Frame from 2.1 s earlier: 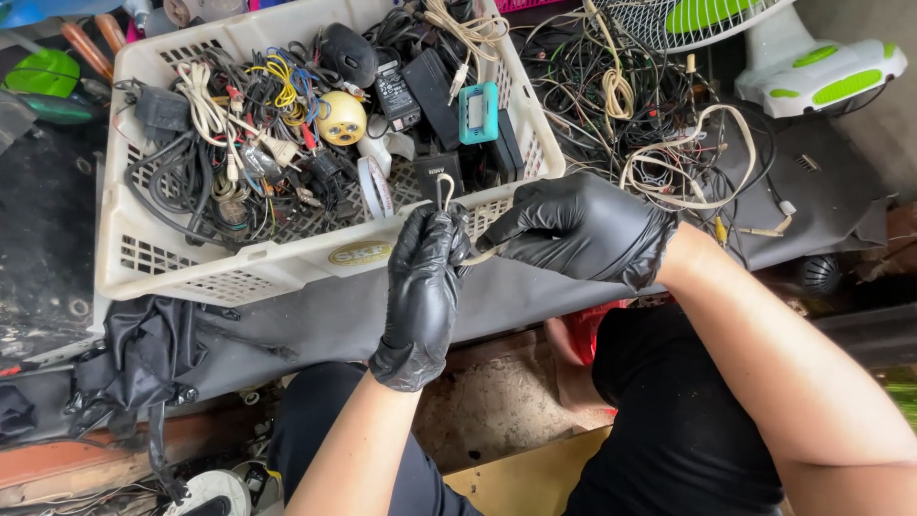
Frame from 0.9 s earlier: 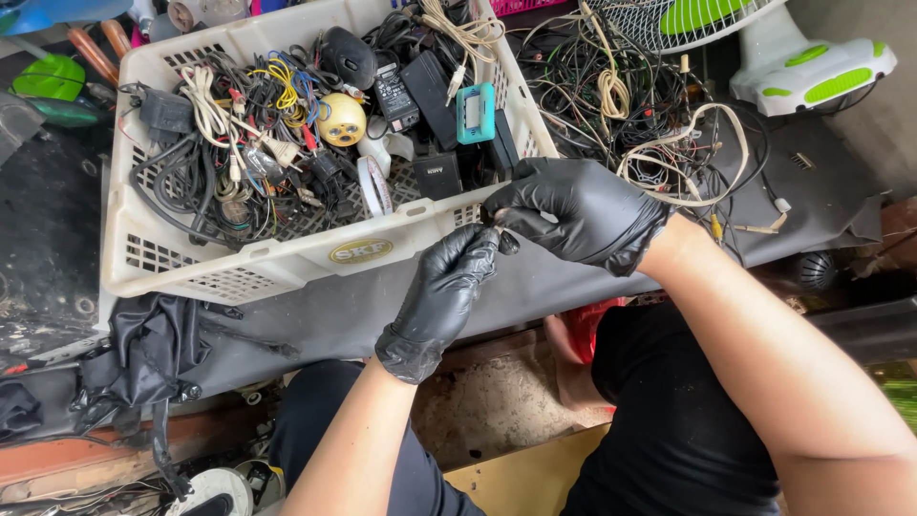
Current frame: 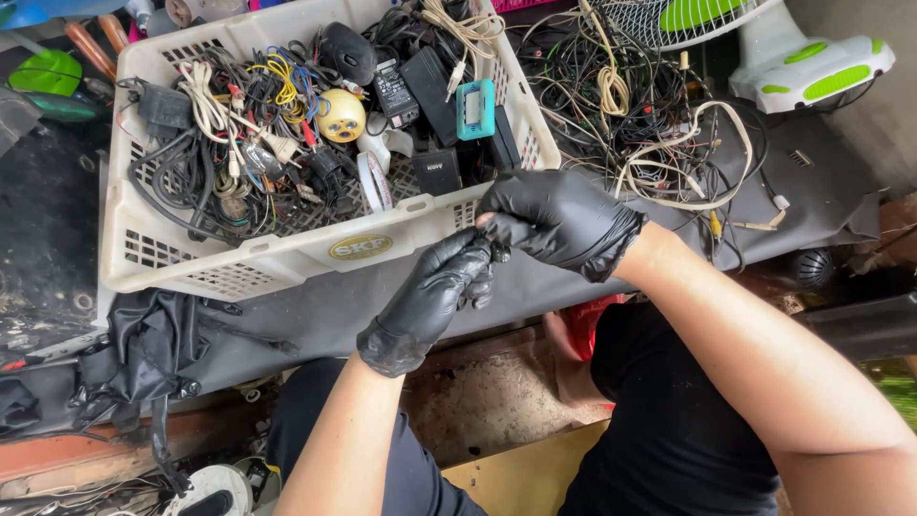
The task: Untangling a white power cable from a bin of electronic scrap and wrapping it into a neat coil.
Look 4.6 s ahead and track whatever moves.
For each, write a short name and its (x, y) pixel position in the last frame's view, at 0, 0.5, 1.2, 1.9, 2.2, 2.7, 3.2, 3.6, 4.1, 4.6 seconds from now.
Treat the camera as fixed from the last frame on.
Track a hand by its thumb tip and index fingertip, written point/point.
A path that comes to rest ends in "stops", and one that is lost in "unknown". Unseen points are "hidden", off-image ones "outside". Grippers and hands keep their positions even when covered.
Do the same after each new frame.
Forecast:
white flat cable: (486, 236) (481, 214) (481, 216) (483, 222) (478, 226) (485, 250) (487, 251) (479, 249) (419, 205) (454, 206)
left hand: (488, 251)/(508, 241) (472, 234)/(485, 224) (469, 247)/(470, 224) (462, 252)/(465, 222) (470, 241)/(471, 214) (476, 240)/(493, 222) (478, 244)/(489, 237) (477, 231)/(492, 218) (438, 231)/(434, 204) (438, 222)/(449, 204)
right hand: (483, 214)/(500, 223) (495, 182)/(487, 180) (496, 211)/(502, 209) (496, 213)/(498, 204) (489, 231)/(493, 221) (476, 238)/(468, 204) (474, 228)/(472, 209) (464, 212)/(468, 197) (495, 252)/(487, 241) (495, 313)/(483, 273)

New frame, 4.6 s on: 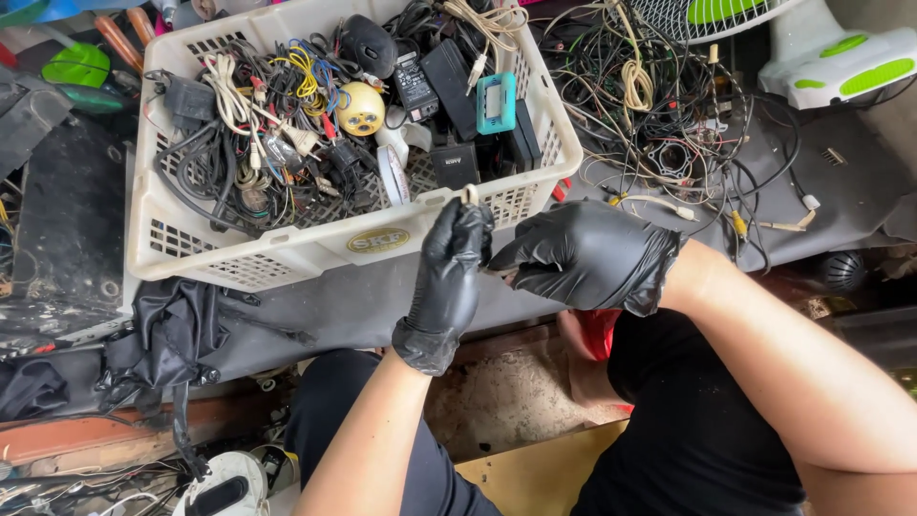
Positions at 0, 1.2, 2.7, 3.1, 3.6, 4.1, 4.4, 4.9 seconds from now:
white flat cable: (471, 201) (508, 225) (498, 213) (499, 211) (506, 216) (491, 219) (451, 211) (435, 208)
left hand: (455, 217)/(466, 199) (516, 238)/(529, 227) (490, 238)/(487, 218) (494, 237)/(484, 210) (498, 241)/(502, 221) (485, 248)/(492, 227) (464, 247)/(448, 219) (444, 215)/(460, 242)
right hand: (511, 310)/(500, 269) (502, 210)/(504, 206) (514, 194)/(519, 190) (513, 212)/(523, 221) (516, 201)/(521, 208) (503, 209)/(515, 213) (496, 267)/(494, 258) (514, 264)/(504, 252)

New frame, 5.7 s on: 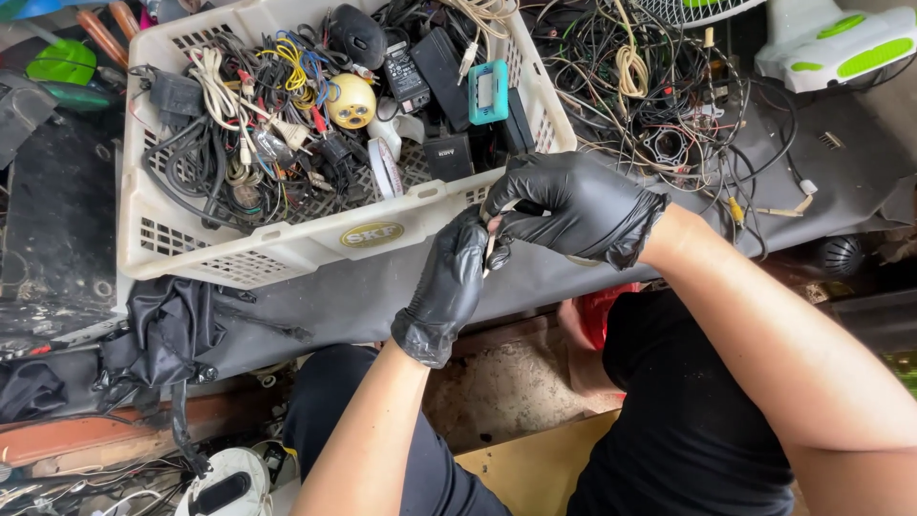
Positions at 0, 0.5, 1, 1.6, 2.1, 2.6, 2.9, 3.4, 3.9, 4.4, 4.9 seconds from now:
white flat cable: (490, 244) (494, 237) (491, 216) (482, 207) (491, 212) (482, 230) (478, 222) (453, 242) (432, 202) (496, 239) (499, 252)
left hand: (486, 224)/(507, 216) (491, 225)/(508, 244) (493, 212)/(504, 235) (477, 217)/(485, 216) (496, 231)/(489, 223) (493, 232)/(498, 219) (491, 226)/(504, 207) (444, 205)/(465, 225) (433, 216)/(463, 223) (480, 235)/(478, 207) (495, 218)/(514, 229)
right hand: (496, 216)/(499, 209) (496, 215)/(497, 208) (503, 209)/(501, 194) (501, 194)/(507, 187) (503, 196)/(512, 203) (496, 218)/(506, 202) (493, 210)/(504, 200) (489, 256)/(515, 286) (512, 266)/(530, 284) (513, 231)/(534, 240) (509, 272)/(517, 264)

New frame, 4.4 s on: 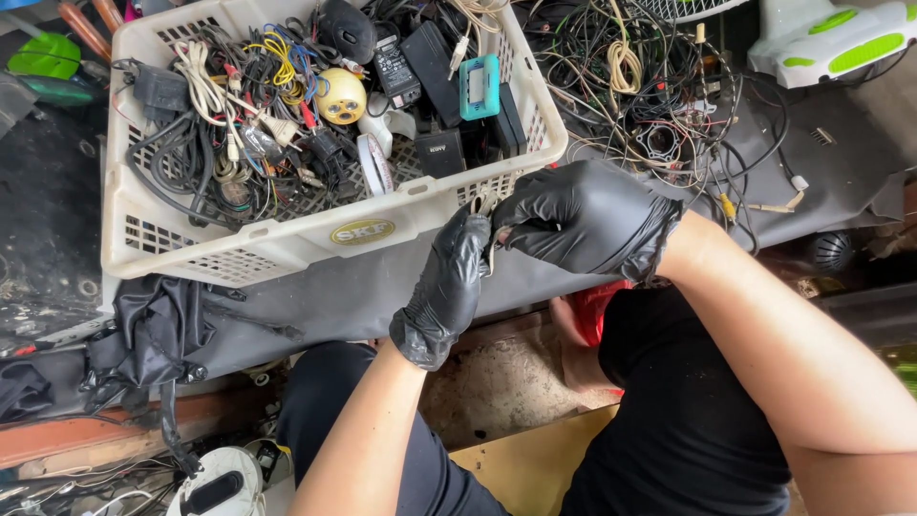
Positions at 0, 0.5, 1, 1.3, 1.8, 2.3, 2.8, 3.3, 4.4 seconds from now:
white flat cable: (489, 236) (491, 250) (482, 250) (473, 207) (494, 240) (500, 219) (507, 237) (507, 226) (480, 206)
left hand: (473, 232)/(471, 204) (488, 215)/(507, 226) (461, 195)/(477, 230) (464, 206)/(483, 249) (491, 211)/(515, 228) (499, 231)/(517, 229) (514, 248)/(513, 261) (504, 248)/(527, 215) (473, 235)/(477, 199)
right hand: (505, 229)/(526, 238) (501, 270)/(509, 262) (530, 337)/(540, 326) (525, 266)/(509, 270) (496, 216)/(507, 209) (490, 209)/(484, 196) (504, 237)/(495, 211) (511, 227)/(497, 190) (496, 188)/(500, 184)

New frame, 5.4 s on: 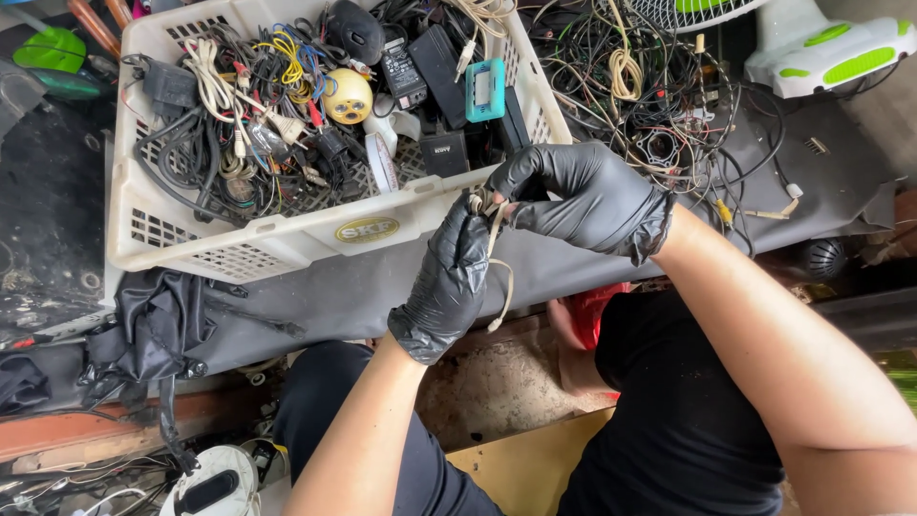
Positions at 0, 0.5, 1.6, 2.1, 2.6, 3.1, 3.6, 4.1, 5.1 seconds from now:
white flat cable: (490, 226) (477, 202) (478, 202) (428, 204) (422, 218) (446, 194) (488, 209) (487, 222) (499, 260)
left hand: (476, 223)/(485, 196) (468, 219)/(467, 190) (469, 224)/(474, 201) (431, 199)/(435, 226) (410, 197)/(431, 216) (447, 200)/(464, 214) (482, 211)/(507, 218) (486, 199)/(509, 229) (512, 227)/(517, 247)
right hand: (489, 213)/(492, 199) (506, 202)/(503, 192) (488, 189)/(501, 195) (492, 222)/(485, 224) (494, 268)/(491, 273) (505, 195)/(497, 201) (487, 192)/(483, 170) (489, 208)/(478, 182) (492, 215)/(499, 201)

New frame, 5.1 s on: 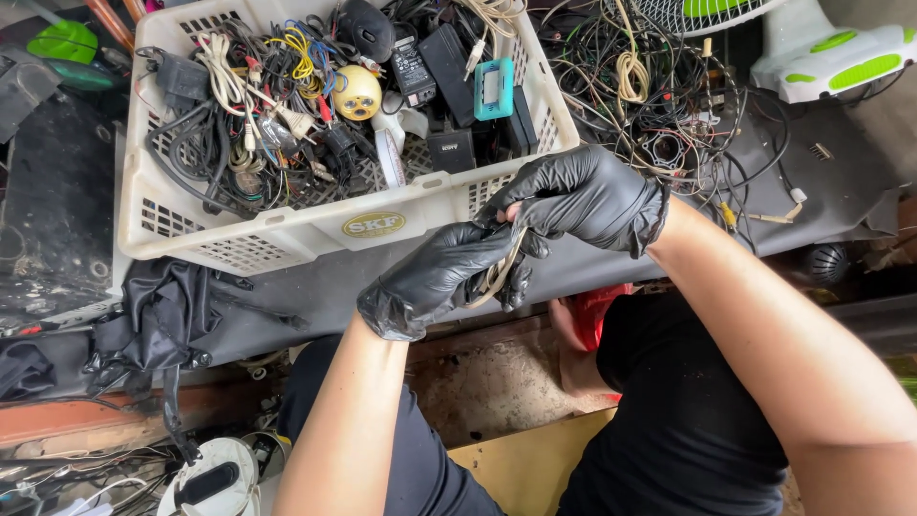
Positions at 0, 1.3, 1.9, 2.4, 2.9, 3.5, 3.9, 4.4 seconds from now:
white flat cable: (504, 258) (424, 210) (488, 222) (508, 209) (501, 193) (498, 200) (475, 185) (513, 201)
left hand: (518, 226)/(523, 246) (435, 221)/(407, 202) (485, 191)/(499, 183) (507, 224)/(528, 213) (497, 216)/(506, 223) (487, 197)/(492, 202) (486, 195)/(502, 206) (499, 213)/(504, 184)
right hand: (498, 213)/(505, 200) (488, 250)/(490, 245) (513, 210)/(504, 209) (512, 181)/(504, 173) (528, 165)/(524, 154) (506, 219)/(512, 225) (647, 87)/(628, 103) (517, 189)/(495, 149)

